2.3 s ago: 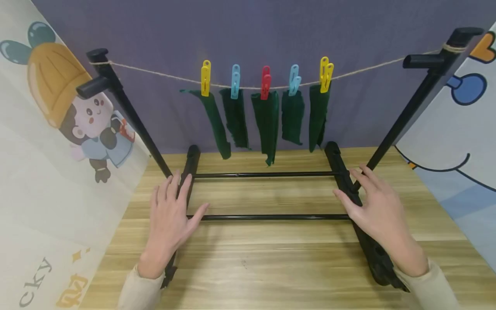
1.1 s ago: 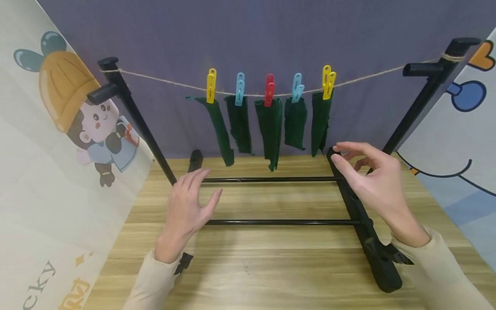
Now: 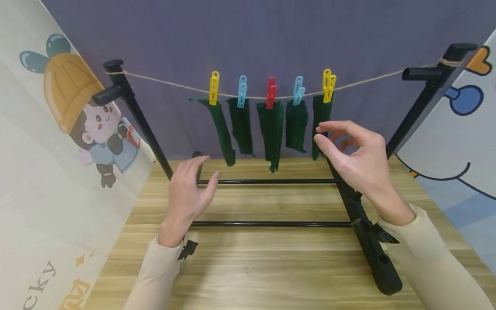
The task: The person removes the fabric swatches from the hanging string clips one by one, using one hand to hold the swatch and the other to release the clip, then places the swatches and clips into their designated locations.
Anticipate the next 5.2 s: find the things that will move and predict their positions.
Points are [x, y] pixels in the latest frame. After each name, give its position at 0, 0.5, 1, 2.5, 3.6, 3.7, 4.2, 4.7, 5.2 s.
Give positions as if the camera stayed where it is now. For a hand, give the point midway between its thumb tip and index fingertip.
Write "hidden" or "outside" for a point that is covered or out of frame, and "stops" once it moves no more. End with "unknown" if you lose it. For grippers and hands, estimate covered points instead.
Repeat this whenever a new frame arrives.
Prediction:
left hand: [215, 165] [215, 159] [218, 153] [220, 139] [225, 134] [224, 134] [220, 135] [220, 135] [215, 132]
right hand: [321, 133] [311, 124] [299, 116] [248, 89] [210, 67] [210, 68] [212, 77] [218, 83] [219, 82]

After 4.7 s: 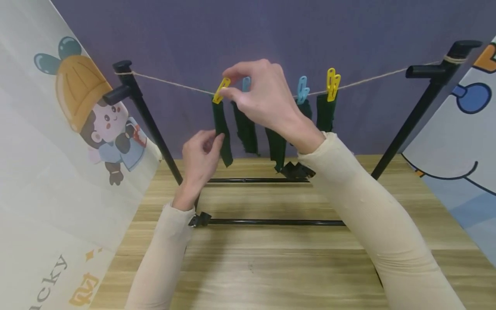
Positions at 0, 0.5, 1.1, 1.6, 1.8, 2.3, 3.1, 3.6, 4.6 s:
yellow clothespin: [222, 90] [221, 89] [223, 84] [225, 83] [227, 85] [234, 93] [243, 111] [251, 123] [269, 143]
dark green fabric swatch: [222, 131] [220, 131] [220, 143] [221, 144] [222, 148] [219, 151] [221, 157] [220, 162] [219, 171]
left hand: [224, 134] [219, 131] [216, 133] [217, 135] [219, 138] [215, 141] [214, 152] [213, 157] [213, 166]
right hand: [223, 82] [223, 81] [226, 76] [230, 75] [233, 78] [241, 86] [252, 106] [260, 121] [279, 144]

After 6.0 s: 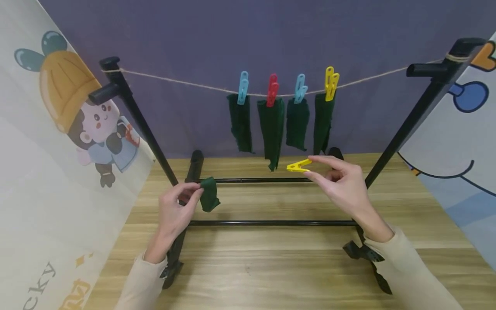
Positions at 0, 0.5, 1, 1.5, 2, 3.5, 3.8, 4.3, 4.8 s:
yellow clothespin: [298, 166] [307, 175] [316, 182] [324, 190] [325, 208] [332, 237] [333, 242] stops
dark green fabric swatch: [209, 194] [203, 206] [202, 219] [201, 225] [198, 235] [200, 248] stops
left hand: [202, 191] [197, 203] [194, 215] [192, 224] [191, 237] [192, 234] [194, 226] [198, 218] [200, 210]
right hand: [310, 167] [317, 174] [326, 182] [333, 190] [334, 207] [339, 233] [341, 241] [341, 246] [333, 219]

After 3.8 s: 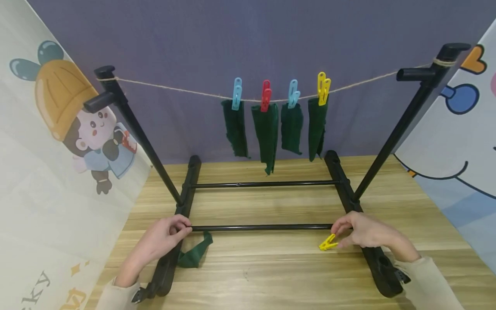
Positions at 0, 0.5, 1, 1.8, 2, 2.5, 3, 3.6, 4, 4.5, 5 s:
left hand: [191, 230] [196, 222] [198, 214] [210, 194] [214, 191] [219, 185] [220, 182] [223, 180] [224, 177] [225, 173] [227, 166]
right hand: [338, 244] [338, 249] [329, 222] [316, 183] [311, 181] [304, 174] [300, 170] [296, 163] [292, 157] [286, 150] [276, 137]

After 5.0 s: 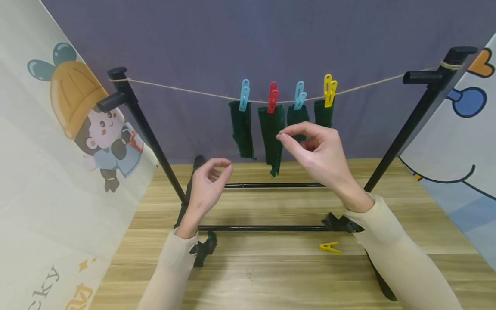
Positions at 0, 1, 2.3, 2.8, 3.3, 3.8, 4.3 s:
light blue clothespin: [244, 95] [244, 95] [244, 95] [246, 96] [248, 96] [251, 91] [253, 99]
dark green fabric swatch: [242, 130] [242, 130] [241, 132] [238, 131] [236, 129] [233, 132] [236, 150]
left hand: [233, 166] [240, 147] [243, 139] [241, 139] [237, 138] [236, 138] [236, 144]
right hand: [282, 138] [263, 112] [244, 83] [250, 91] [253, 92] [258, 85] [262, 95]

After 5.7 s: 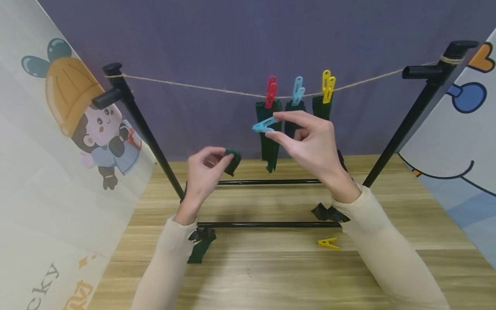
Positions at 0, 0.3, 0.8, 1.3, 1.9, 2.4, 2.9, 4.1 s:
light blue clothespin: [264, 127] [268, 132] [276, 143] [280, 153] [283, 162] [288, 169] [293, 175] [306, 187]
dark green fabric swatch: [233, 160] [233, 164] [233, 168] [232, 174] [229, 180] [227, 184] [227, 187] [223, 204]
left hand: [231, 155] [231, 157] [231, 164] [230, 169] [227, 173] [225, 180] [224, 186] [220, 207]
right hand: [272, 126] [277, 131] [285, 143] [289, 153] [293, 166] [298, 174] [303, 180] [315, 192]

